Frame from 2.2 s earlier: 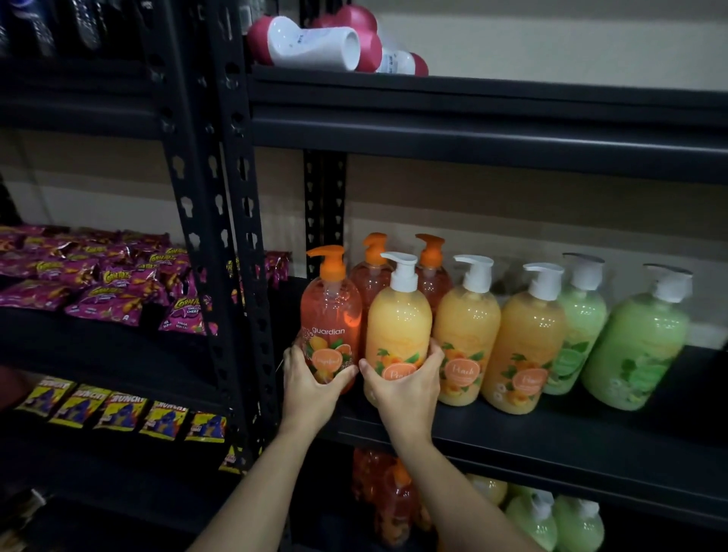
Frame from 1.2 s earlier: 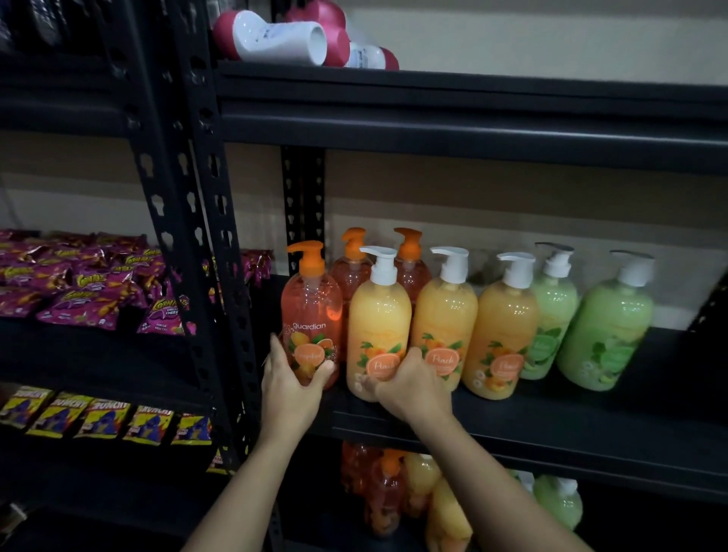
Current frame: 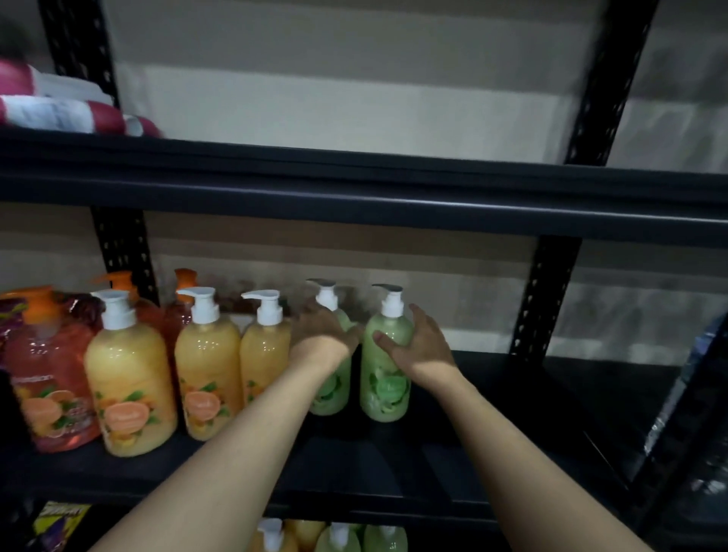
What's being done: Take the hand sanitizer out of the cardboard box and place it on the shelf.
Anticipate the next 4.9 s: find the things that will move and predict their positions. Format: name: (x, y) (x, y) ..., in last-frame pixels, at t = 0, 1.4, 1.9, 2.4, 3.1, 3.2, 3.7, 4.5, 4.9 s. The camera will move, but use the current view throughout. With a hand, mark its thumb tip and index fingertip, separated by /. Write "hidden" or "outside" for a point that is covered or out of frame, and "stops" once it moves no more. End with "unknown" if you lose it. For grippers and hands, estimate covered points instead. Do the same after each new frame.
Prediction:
green melon pump bottle: (329, 359) (379, 368) (379, 368) (409, 354) (459, 354) stops
green melon pump bottle: (387, 362) (457, 369) (515, 360) (514, 359) (513, 360) (513, 360) (514, 359) (516, 358) (512, 363)
left hand: (362, 321)/(319, 311) (412, 423)/(360, 383) (405, 428)/(367, 384) (436, 407)/(401, 375) (484, 410)/(449, 374) (485, 409)/(451, 375) (489, 411)/(455, 380) (469, 424)/(421, 383) (264, 353)/(239, 332)
right hand: (375, 333)/(409, 301) (430, 421)/(470, 381) (486, 408)/(524, 380) (489, 405)/(518, 383) (491, 403)/(525, 380) (491, 403)/(522, 381) (489, 403)/(519, 382) (495, 390)/(551, 374) (338, 353)/(364, 324)

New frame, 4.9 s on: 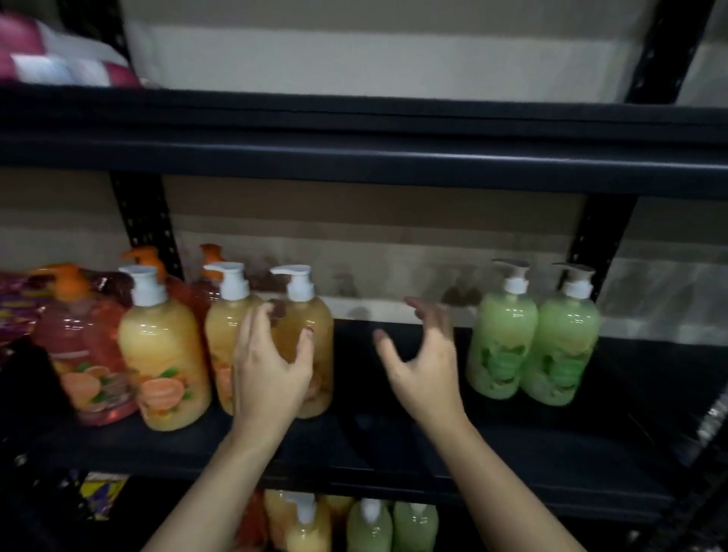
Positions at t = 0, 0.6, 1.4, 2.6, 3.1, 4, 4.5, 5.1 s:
yellow peach pump bottle: (233, 341) (233, 341) (246, 347) (319, 324) (322, 324) stops
yellow peach pump bottle: (304, 347) (306, 350) (377, 332) (378, 328) (378, 328) (383, 328) stops
left hand: (304, 330)/(277, 309) (266, 330)/(225, 331) (266, 336)/(221, 324) (345, 376)/(306, 359) (328, 375)/(302, 354) (342, 373)/(316, 354) stops
right hand: (380, 331)/(406, 300) (272, 344)/(313, 290) (354, 330)/(404, 286) (345, 371)/(382, 354) (342, 371)/(379, 353) (353, 370)/(386, 352) stops

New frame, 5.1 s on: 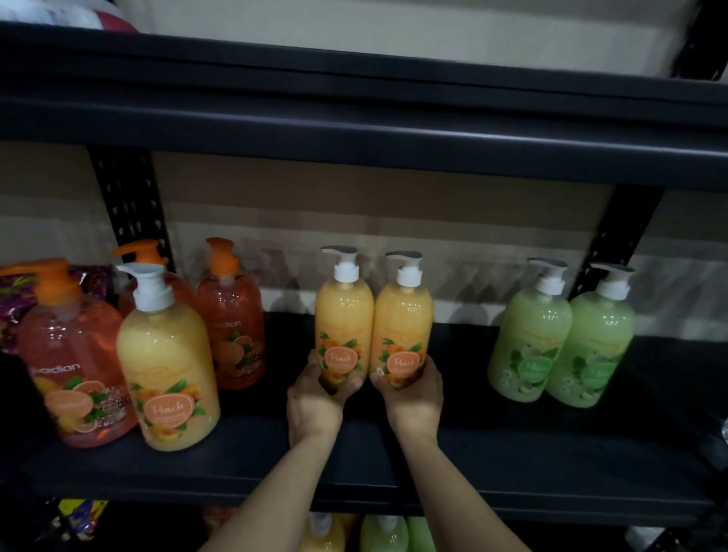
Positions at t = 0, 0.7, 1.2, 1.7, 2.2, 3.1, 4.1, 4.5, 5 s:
yellow peach pump bottle: (168, 369) (168, 369) (177, 363) (252, 373) (368, 365) (375, 359) stops
left hand: (360, 381)/(333, 356) (52, 345)/(20, 315) (100, 351)/(26, 304) (197, 398)/(177, 350) (323, 452)/(298, 401) (323, 454)/(299, 400) (322, 456)/(299, 400) (322, 454)/(299, 399) (313, 454)/(295, 406)
right hand: (368, 374)/(407, 355) (158, 424)/(228, 361) (118, 427)/(204, 369) (211, 443)/(264, 378) (329, 419)/(380, 383) (341, 402)/(401, 369) (337, 413)/(395, 377) (338, 413)/(400, 370) (329, 409)/(410, 360)

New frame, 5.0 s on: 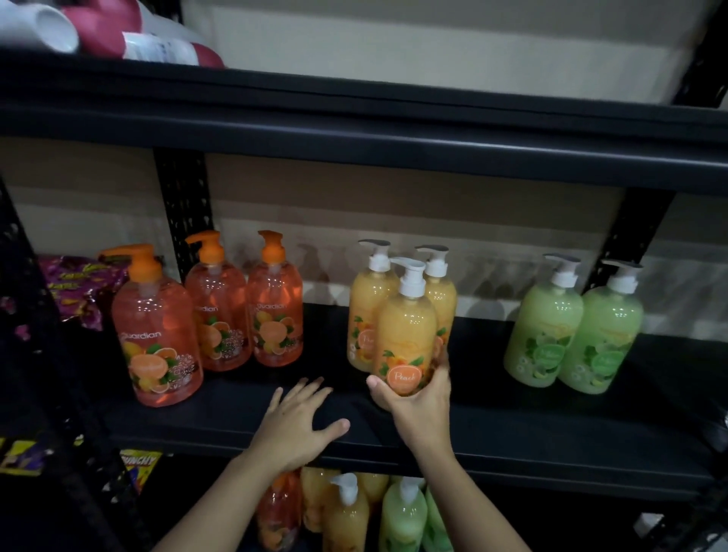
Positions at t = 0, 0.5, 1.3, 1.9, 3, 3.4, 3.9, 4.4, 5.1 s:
orange grapefruit pump bottle: (157, 335) (157, 335) (157, 335) (157, 335) (157, 335) (157, 335) (157, 335) (157, 335) (200, 332)
orange grapefruit pump bottle: (218, 310) (218, 310) (224, 305) (237, 294) (256, 299) (255, 299) (245, 297) (194, 284) (194, 284)
orange grapefruit pump bottle: (275, 306) (275, 306) (272, 305) (284, 304) (305, 304) (304, 303) (296, 300) stops
left hand: (354, 417)/(333, 382) (204, 268)/(191, 266) (223, 265)/(201, 242) (257, 272)/(227, 271) (273, 337)/(241, 334) (272, 341)/(244, 338) (268, 347)/(239, 344) (172, 331)/(85, 292) (231, 385)/(174, 331)
right hand: (368, 380)/(437, 342) (256, 265)/(286, 230) (257, 294)/(289, 259) (270, 293)/(304, 256) (298, 360)/(305, 335) (286, 356)/(311, 329) (279, 344)/(312, 325) (277, 345)/(309, 325) (292, 363)/(318, 334)

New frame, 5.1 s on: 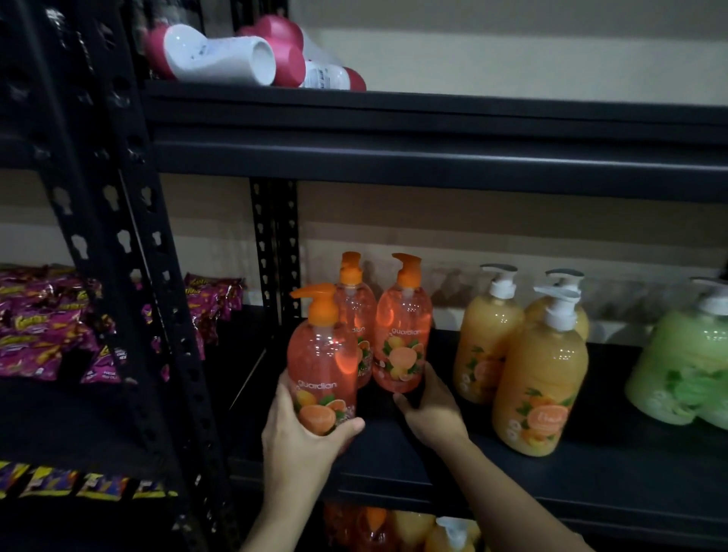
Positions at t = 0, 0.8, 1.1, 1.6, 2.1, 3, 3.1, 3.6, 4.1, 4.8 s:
orange grapefruit pump bottle: (323, 366) (372, 362) (374, 365) (374, 365) (374, 365) (374, 365) (374, 365) (375, 358) (371, 358) (356, 353)
orange grapefruit pump bottle: (354, 327) (354, 327) (354, 327) (342, 320) (331, 322) stops
left hand: (366, 426)/(296, 365) (403, 425)/(344, 365) (346, 348)/(327, 328) (369, 302)/(359, 279) (350, 302)/(345, 284) (345, 285)/(335, 269) (324, 283)/(309, 267) (411, 412)/(341, 359) (394, 418)/(348, 377) (382, 408)/(329, 364)
right hand: (395, 393)/(416, 360) (405, 393)/(420, 358) (405, 391)/(420, 357) (423, 314)/(439, 296) (393, 303)/(404, 290) (389, 290)/(397, 285) (411, 298)/(415, 299) (402, 410)/(413, 387) stops

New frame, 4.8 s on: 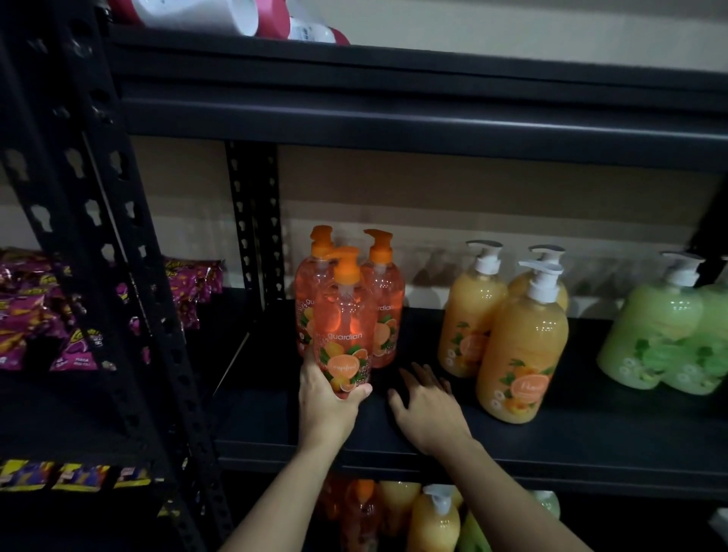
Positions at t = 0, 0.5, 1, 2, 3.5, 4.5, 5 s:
green melon pump bottle: hidden hidden outside (490, 518) (486, 515) (553, 495) (556, 492)
green melon pump bottle: hidden hidden (563, 525) (542, 534) (595, 507) (598, 504) (600, 496)
left hand: (370, 385)/(317, 343) (372, 389)/(314, 346) (374, 427)/(367, 413) outside/(468, 516) outside/(469, 536) (578, 543)/(533, 509) (568, 542)/(541, 505)
right hand: (390, 387)/(400, 364) (392, 387)/(402, 366) (419, 432)/(412, 413) outside/(566, 507) (568, 540)/(595, 517) (568, 538)/(589, 510) (575, 528)/(597, 511)

